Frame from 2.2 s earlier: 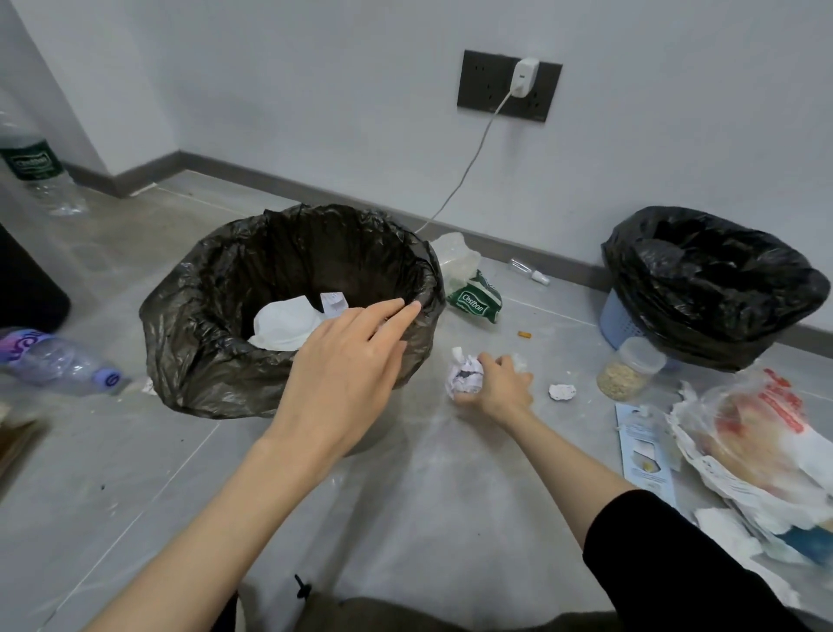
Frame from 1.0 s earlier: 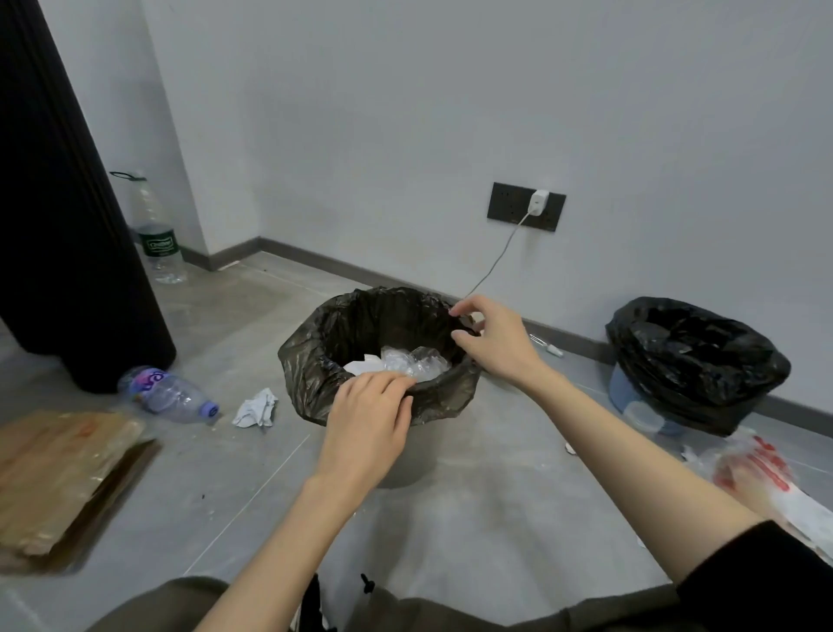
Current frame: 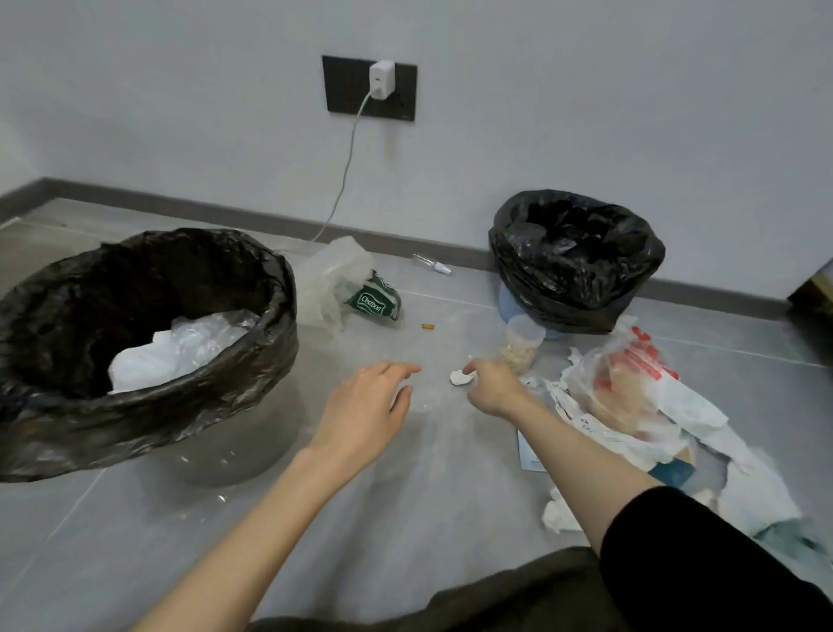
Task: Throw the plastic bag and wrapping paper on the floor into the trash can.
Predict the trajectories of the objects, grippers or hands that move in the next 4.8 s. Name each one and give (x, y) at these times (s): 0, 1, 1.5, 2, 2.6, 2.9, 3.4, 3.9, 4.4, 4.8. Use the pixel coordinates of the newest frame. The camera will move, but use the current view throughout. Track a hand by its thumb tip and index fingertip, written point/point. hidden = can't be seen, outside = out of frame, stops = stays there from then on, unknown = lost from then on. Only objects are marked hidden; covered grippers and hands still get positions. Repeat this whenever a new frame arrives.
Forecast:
small white paper scrap: (461, 378) (498, 382) (553, 418) (626, 467) stops
white wrapping paper with black print: (601, 430) (601, 430) (573, 416) (597, 373) (441, 349) (324, 332) (157, 306) (161, 338) stops
left hand: (408, 379)/(421, 357) (428, 382)/(438, 368) (502, 397)/(511, 382) (507, 398)/(515, 373) (459, 375)/(437, 316) (288, 344)/(296, 324) (22, 297)/(39, 281) (227, 293)/(243, 258) (504, 362)/(510, 340) (541, 408)/(547, 390)
right hand: (474, 390)/(465, 370) (495, 390)/(497, 390) (610, 450)/(604, 418) (628, 399)/(631, 413) (485, 376)/(476, 378) (338, 345)/(328, 343) (146, 299)/(171, 243) (384, 318)/(370, 295) (604, 415)/(588, 389) (593, 511)/(611, 464)

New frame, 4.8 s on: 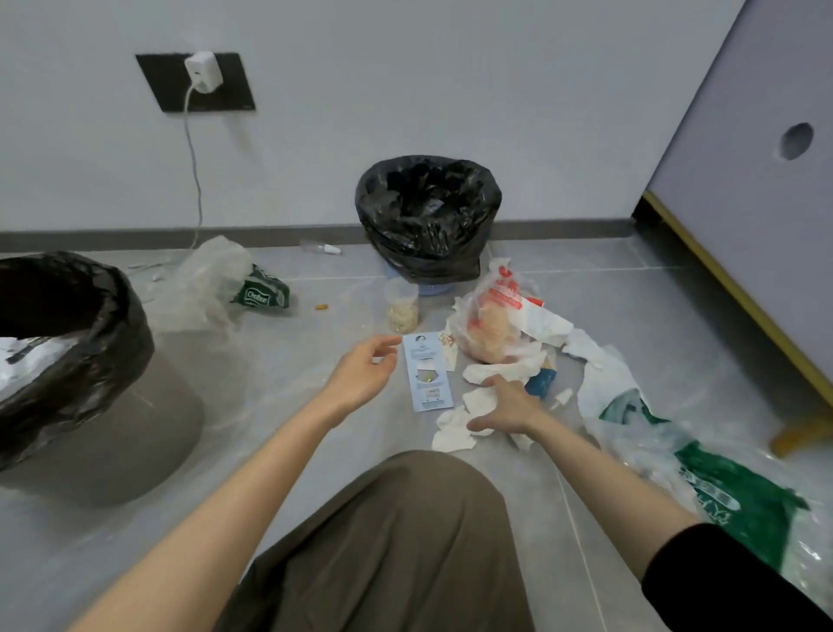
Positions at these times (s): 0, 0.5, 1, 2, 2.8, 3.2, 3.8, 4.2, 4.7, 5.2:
torn white tissue: (462, 426) (453, 418) (447, 437) (222, 293) (76, 325) stops
blue wrapper with white tissue: (521, 375) (521, 375) (521, 375) (521, 375) (521, 375) (521, 375) (521, 375) (521, 375) (463, 374) (456, 347)
left hand: (391, 352)/(399, 336) (439, 448)/(440, 406) (422, 457)/(432, 438) (161, 334)/(150, 308) outside (146, 300)/(156, 272) (401, 363)/(405, 339) (420, 409)/(426, 378) (400, 425)/(412, 392) (417, 413)/(428, 373)
right hand: (464, 429)/(482, 387) (478, 433)/(462, 388) (464, 440)/(456, 413) (226, 296)/(226, 273) (56, 293)/(35, 266) (267, 293)/(252, 274) (483, 374)/(490, 348) (491, 405)/(499, 365) (470, 410)/(466, 394) (470, 376)/(478, 360)

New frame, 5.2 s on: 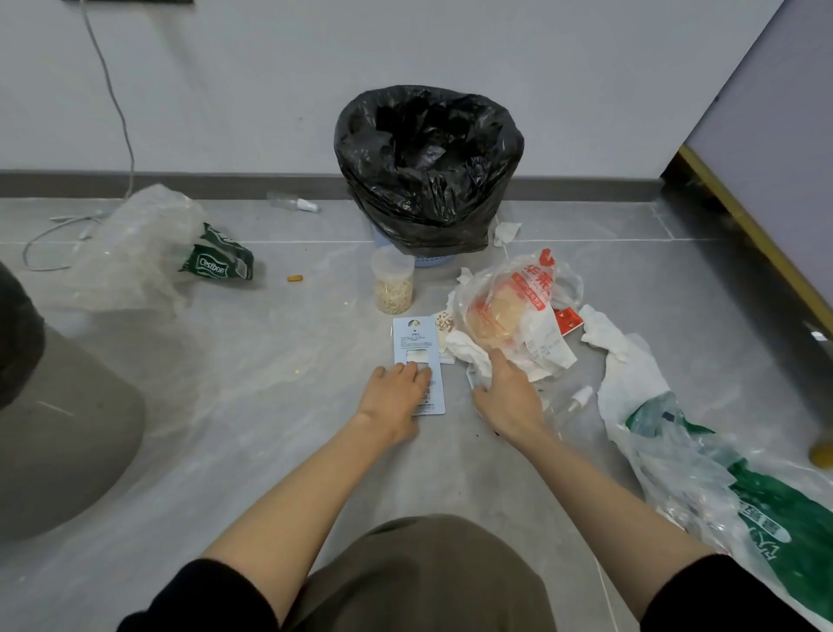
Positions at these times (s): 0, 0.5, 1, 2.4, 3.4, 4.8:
light blue packaging card: (418, 364) (386, 357) (197, 256) outside outside outside
blue wrapper with white tissue: (474, 358) (457, 330) (257, 211) outside outside hidden
left hand: (411, 415)/(424, 365) (387, 417)/(397, 359) (187, 393)/(204, 311) outside outside (398, 328)/(411, 299)
right hand: (476, 373)/(485, 352) (469, 352)/(465, 322) (350, 251)/(317, 227) outside outside (477, 370)/(487, 316)

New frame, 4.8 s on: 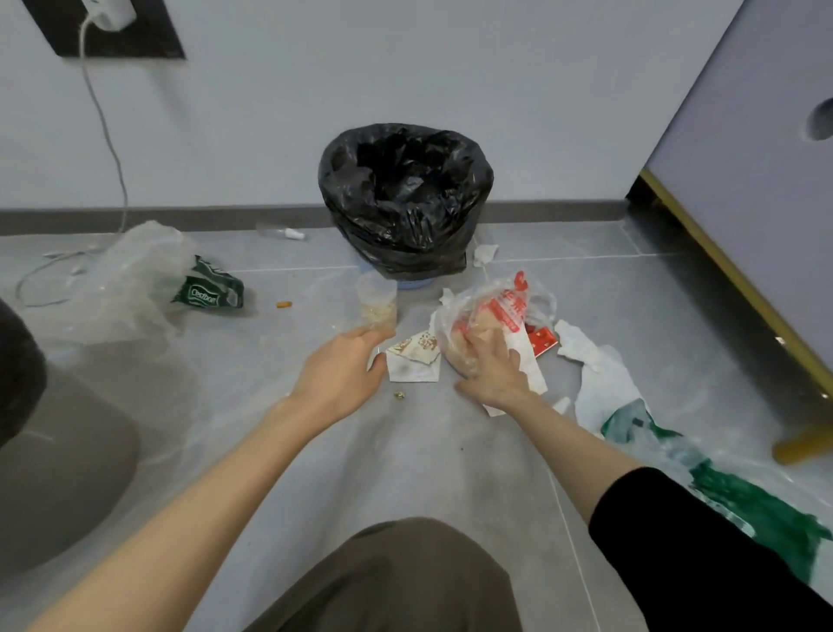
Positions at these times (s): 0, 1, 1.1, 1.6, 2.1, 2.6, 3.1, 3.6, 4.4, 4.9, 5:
clear plastic bag with red print: (487, 324) (433, 379) (431, 380) (415, 323) (183, 212) outside outside outside outside outside outside
left hand: (381, 349)/(393, 321) (416, 402)/(397, 361) (418, 408)/(402, 364) (395, 370)/(375, 312) (67, 311)/outside outside outside outside outside outside outside
right hand: (460, 385)/(468, 333) (431, 425)/(451, 371) (431, 428)/(446, 376) (411, 396)/(431, 325) (115, 354)/(142, 203) outside outside outside outside outside (40, 356)/(26, 322)

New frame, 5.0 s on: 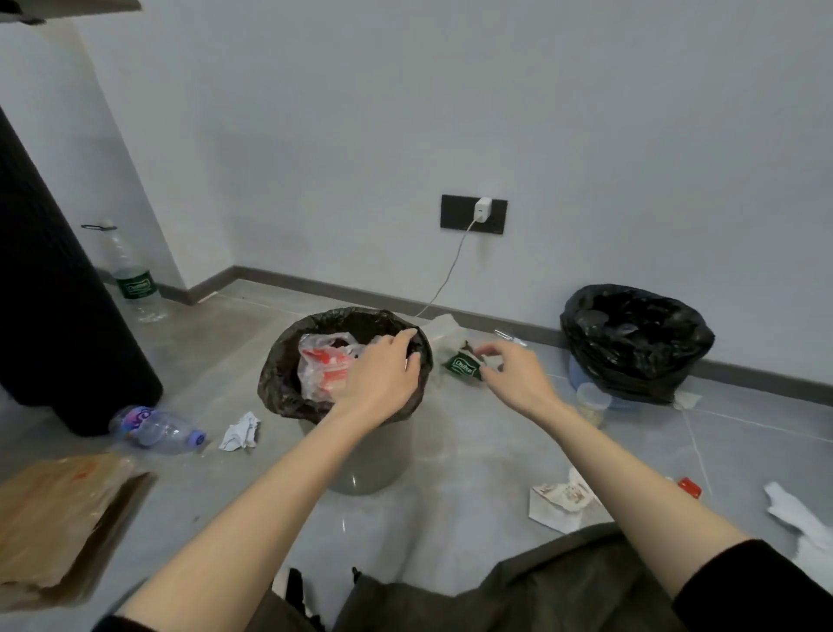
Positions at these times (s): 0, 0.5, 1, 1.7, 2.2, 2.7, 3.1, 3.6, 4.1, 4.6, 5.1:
paper wrapper with brown print: (560, 504) (560, 504) (560, 504) (562, 527) (541, 449) (452, 354) (367, 360) (362, 377) stops
small crumpled white tissue: (579, 480) (579, 480) (585, 474) (594, 505) (587, 438) (519, 377) (476, 405) (420, 353) (372, 384) (374, 385) hidden
left hand: (414, 349)/(412, 323) (553, 412)/(551, 392) (557, 489)/(555, 468) (549, 509)/(546, 497) (530, 441)/(527, 439) (443, 352)/(436, 349) (354, 362)/(345, 357) (338, 377)/(325, 369) (328, 384)/(280, 358) (323, 377)/(287, 352) (430, 351)/(427, 331)
right hand: (487, 368)/(476, 352) (616, 449)/(606, 432) (604, 497)/(595, 476) (598, 504)/(595, 501) (594, 438)/(593, 429) (526, 383)/(522, 374) (479, 407)/(478, 403) (421, 349)/(418, 348) (373, 385)/(366, 386) (378, 368)/(361, 366) (503, 367)/(487, 356)

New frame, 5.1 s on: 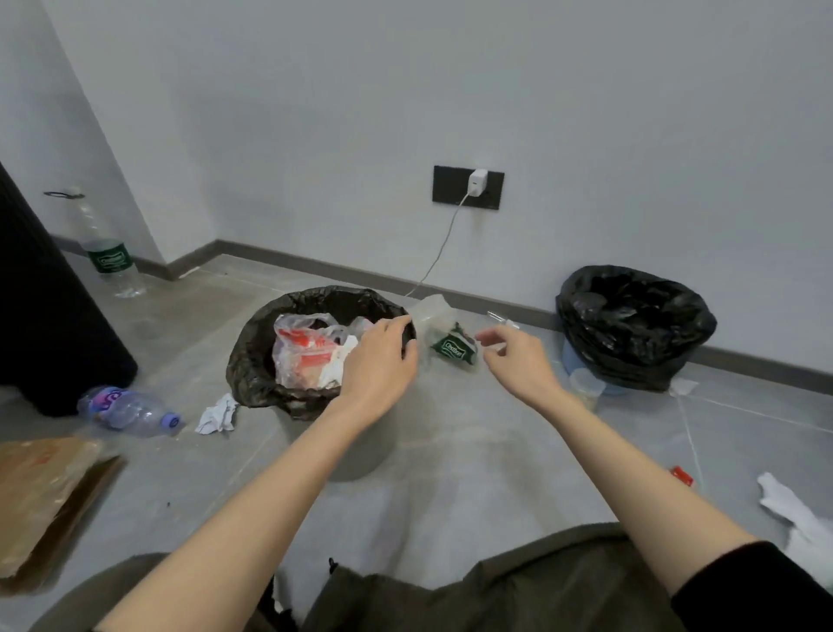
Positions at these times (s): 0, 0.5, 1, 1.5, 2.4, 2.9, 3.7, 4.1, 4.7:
red wrapper with white napkin: (681, 477) (681, 477) (671, 497) (649, 502) (634, 529) (607, 452) (356, 327) (329, 351) (339, 361)
left hand: (411, 335)/(409, 313) (572, 386)/(569, 363) (609, 443)/(607, 422) (604, 463)/(604, 444) (608, 508)/(619, 506) (564, 442)/(568, 441) (312, 334)/(321, 340) (314, 353)/(324, 350) (294, 357)/(298, 327)
right hand: (492, 352)/(475, 340) (647, 442)/(635, 425) (644, 505)/(681, 503) (662, 537)/(651, 525) (657, 536)/(643, 525) (631, 465)/(633, 462) (383, 320)/(375, 314) (341, 350)/(331, 349) (355, 367)/(347, 365)

